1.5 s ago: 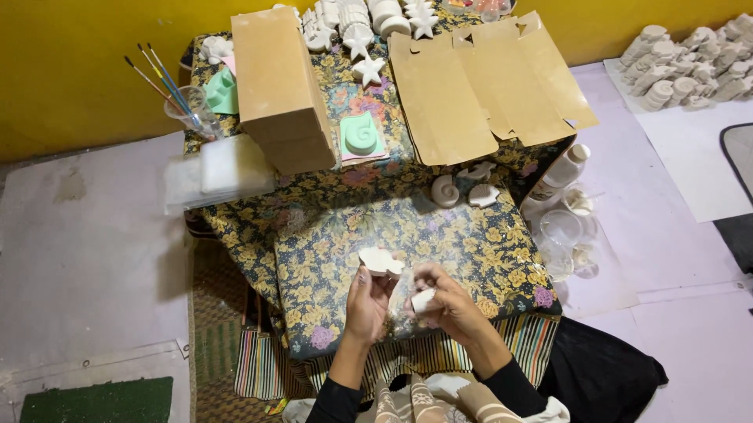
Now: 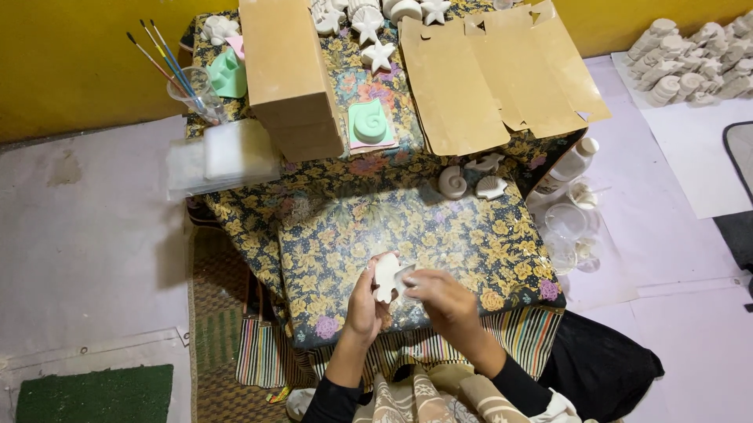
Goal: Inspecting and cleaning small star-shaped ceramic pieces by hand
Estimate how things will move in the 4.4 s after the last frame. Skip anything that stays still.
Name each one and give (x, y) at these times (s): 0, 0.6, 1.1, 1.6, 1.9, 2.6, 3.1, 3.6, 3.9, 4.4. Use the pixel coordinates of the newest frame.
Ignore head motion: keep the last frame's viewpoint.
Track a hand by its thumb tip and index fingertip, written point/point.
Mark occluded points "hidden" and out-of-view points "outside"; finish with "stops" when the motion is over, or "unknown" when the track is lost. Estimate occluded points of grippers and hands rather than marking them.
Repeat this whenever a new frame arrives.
small piece of sandpaper: (404, 278) (402, 275) (407, 273) (402, 276) (402, 273) (391, 288) (392, 278) (399, 266) (398, 266) (399, 275)
right hand: (414, 288)/(406, 287) (405, 296)/(395, 290) (409, 294)/(398, 288) (405, 300)/(395, 298) (407, 293)/(394, 291) (399, 308)/(387, 303) (399, 299)/(389, 294) (404, 289)/(392, 289) stops

